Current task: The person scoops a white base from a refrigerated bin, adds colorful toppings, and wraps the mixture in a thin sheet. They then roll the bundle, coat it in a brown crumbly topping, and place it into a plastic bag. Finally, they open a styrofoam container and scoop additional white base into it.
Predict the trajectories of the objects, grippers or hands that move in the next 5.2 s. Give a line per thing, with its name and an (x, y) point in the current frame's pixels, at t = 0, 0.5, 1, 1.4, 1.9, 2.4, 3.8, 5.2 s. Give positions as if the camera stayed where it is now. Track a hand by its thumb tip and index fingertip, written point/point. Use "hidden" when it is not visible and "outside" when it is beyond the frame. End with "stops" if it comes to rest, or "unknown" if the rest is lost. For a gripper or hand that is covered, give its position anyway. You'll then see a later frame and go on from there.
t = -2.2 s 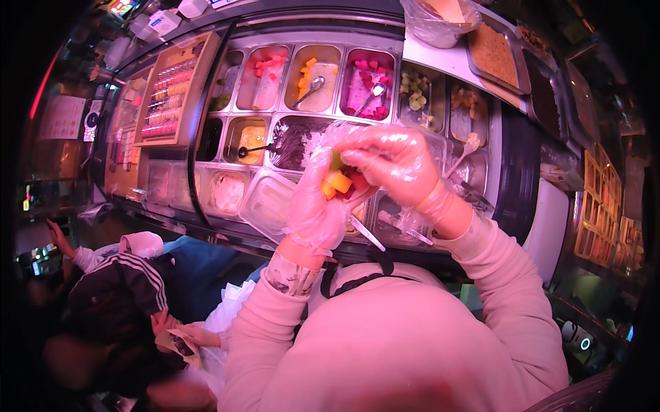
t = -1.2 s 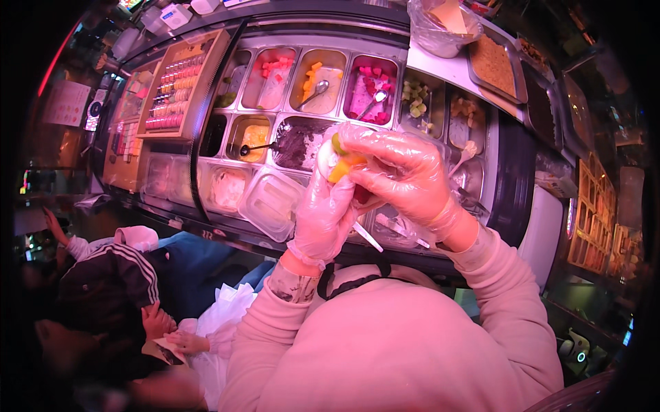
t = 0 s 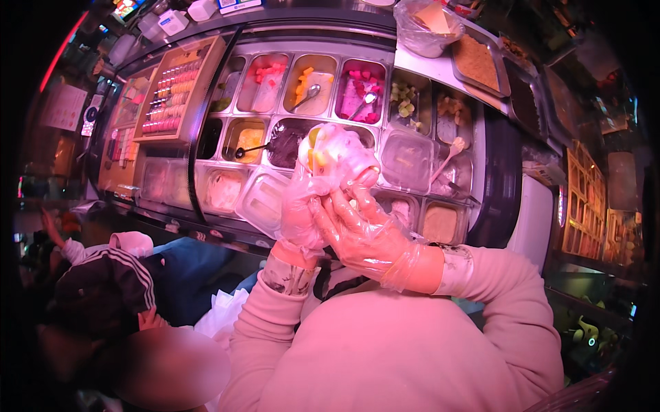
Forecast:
fruit-filled mochi dough ball: (336, 158) (316, 195) (305, 199) (302, 179) (307, 165) (298, 176) (282, 207) (327, 242)
left hand: (325, 177)/(336, 141) (307, 224)/(316, 172) (293, 221)/(302, 175) (291, 199)/(300, 164) (299, 181)/(315, 154) (286, 187)/(298, 151) (260, 217)/(292, 182) (332, 267)/(308, 229)
right hand: (339, 239)/(317, 207) (322, 153)/(323, 157) (313, 180)/(310, 175) (300, 148)/(298, 147) (318, 112)/(309, 105) (338, 221)/(323, 202) (317, 223)/(294, 213) (391, 232)/(388, 224)

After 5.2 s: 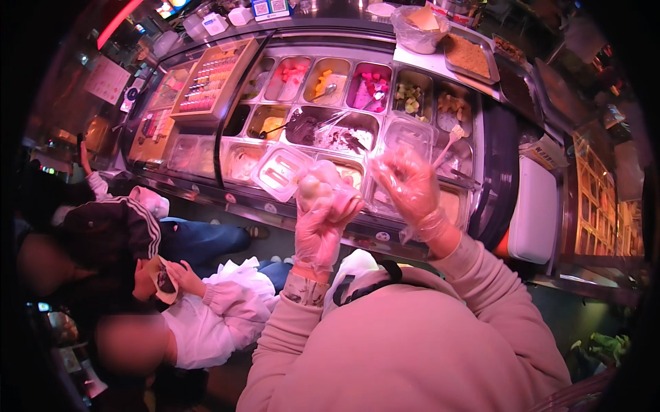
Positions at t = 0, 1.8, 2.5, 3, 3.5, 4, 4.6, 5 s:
fruit-filled mochi dough ball: (324, 185) (312, 159) (303, 168) (347, 168) (331, 172) (312, 206) (315, 186) (336, 184)
left hand: (325, 205)/(309, 176) (296, 184)/(286, 150) (282, 171)/(319, 154) (267, 99)/(320, 114) (317, 165)/(328, 147) (298, 193)/(317, 174) (304, 179)/(321, 166) (335, 164)/(348, 168)
right hand: (377, 167)/(376, 163) (392, 128)/(353, 118) (274, 163)/(271, 152) (371, 139)/(340, 136) (363, 147)/(356, 139) (321, 191)/(317, 186) (314, 149)/(310, 149) (340, 148)/(336, 147)

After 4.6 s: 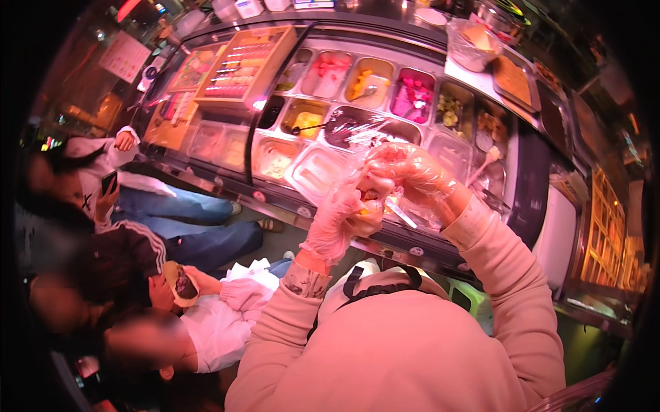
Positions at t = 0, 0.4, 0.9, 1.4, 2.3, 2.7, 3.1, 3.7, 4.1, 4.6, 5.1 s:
fruit-filled mochi dough ball: (369, 204) (390, 204) (387, 202) (407, 169) (366, 172) (370, 192) (395, 174) (507, 173) (528, 165) (536, 152) (525, 107)
left hand: (360, 197)/(374, 181) (392, 184)/(402, 187) (355, 174)/(383, 168) (351, 142)/(379, 130) (322, 141)/(367, 129) (350, 171)/(383, 163) (372, 152)/(407, 140) (491, 148)/(505, 155) (546, 171)/(546, 144) (553, 146)/(558, 122) (545, 83)/(535, 68)
right hand: (375, 165)/(366, 163) (401, 168)/(394, 165) (426, 174)/(418, 165) (483, 166)/(438, 141) (442, 158)/(414, 150) (366, 202)/(360, 178) (435, 196)/(449, 161) (529, 157)/(512, 148) (537, 151)/(530, 142) (543, 134)/(531, 124) (533, 90)/(528, 92)

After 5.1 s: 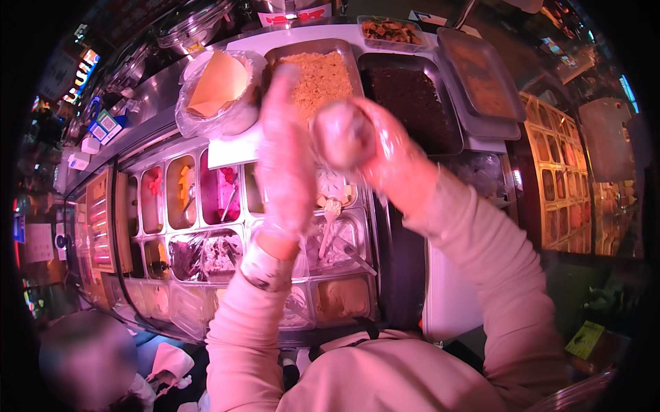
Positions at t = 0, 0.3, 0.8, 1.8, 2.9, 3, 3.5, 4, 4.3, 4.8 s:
fruit-filled mochi dough ball: (341, 135) (308, 76) (319, 93) (320, 80) (307, 100) (321, 101) (318, 103) (316, 101) (315, 89) (313, 88)
left hand: (297, 125)/(291, 84) (250, 98)/(267, 80) (297, 39)/(297, 56) (311, 94)/(291, 93) (288, 61)/(285, 60) (299, 48)/(289, 55) (303, 69)/(295, 84) (301, 92)/(295, 82) (289, 87)/(280, 81) (298, 86)/(283, 84)
right hand: (342, 97)/(332, 109) (303, 52)/(303, 64) (312, 45)/(323, 50) (309, 65)/(308, 73) (301, 57)/(304, 62) (313, 57)/(317, 56) (330, 81)/(329, 86) (298, 80)/(308, 80) (307, 70)/(314, 67) (314, 63)/(316, 59)

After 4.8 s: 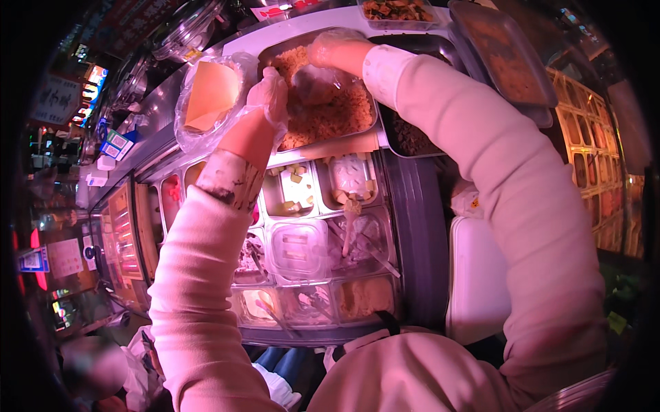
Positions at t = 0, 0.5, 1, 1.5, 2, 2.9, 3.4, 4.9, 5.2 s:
fruit-filled mochi dough ball: (312, 84) (313, 87) (313, 87) (315, 75) (295, 67) (311, 78) (305, 82) (437, 97) (425, 95)
left hand: (297, 84)/(283, 83) (268, 51)/(286, 72) (282, 84)/(272, 90) (286, 40)/(310, 56) (244, 60)/(287, 39) (266, 66)/(296, 53) (263, 69)/(296, 58) (442, 61)/(424, 44) (408, 65)/(390, 66)
right hand: (310, 57)/(313, 51) (250, 54)/(262, 70) (293, 53)/(312, 55) (307, 35)/(312, 53) (303, 18)/(294, 50) (332, 45)/(338, 49) outside/(335, 6) (473, 116)/(474, 119) (449, 115)/(451, 102)

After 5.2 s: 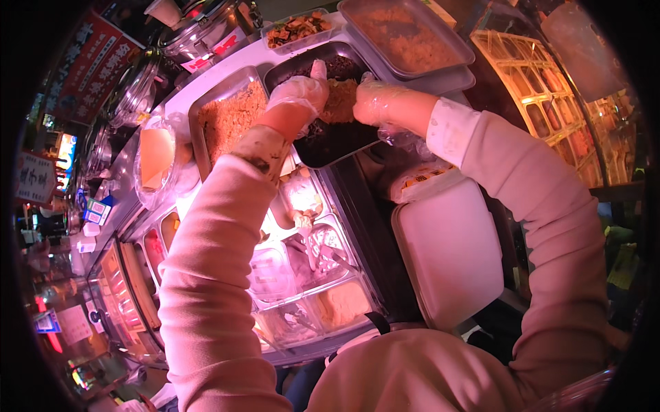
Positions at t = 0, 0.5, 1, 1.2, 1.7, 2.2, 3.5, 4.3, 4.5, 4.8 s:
fruit-filled mochi dough ball: (339, 101) (338, 97) (328, 86) (319, 89) (321, 99) (329, 96) (355, 88) (342, 79) (336, 74) (184, 69)
left hand: (317, 79)/(304, 84) (331, 90)/(316, 111) (309, 93)/(291, 86) (305, 54)/(295, 68) (306, 46)/(301, 63) (307, 49)/(301, 82) (332, 61)/(327, 76) (307, 56)/(323, 57) (298, 55)/(309, 56) (140, 71)/(157, 62)
right hand: (363, 112)/(367, 98) (355, 108)/(359, 111) (348, 79)/(346, 88) (318, 54)/(321, 63) (307, 63)/(309, 61) (357, 120)/(356, 101) (320, 78)/(320, 80) (349, 92)/(325, 75) (337, 85)/(311, 69) (189, 92)/(176, 89)

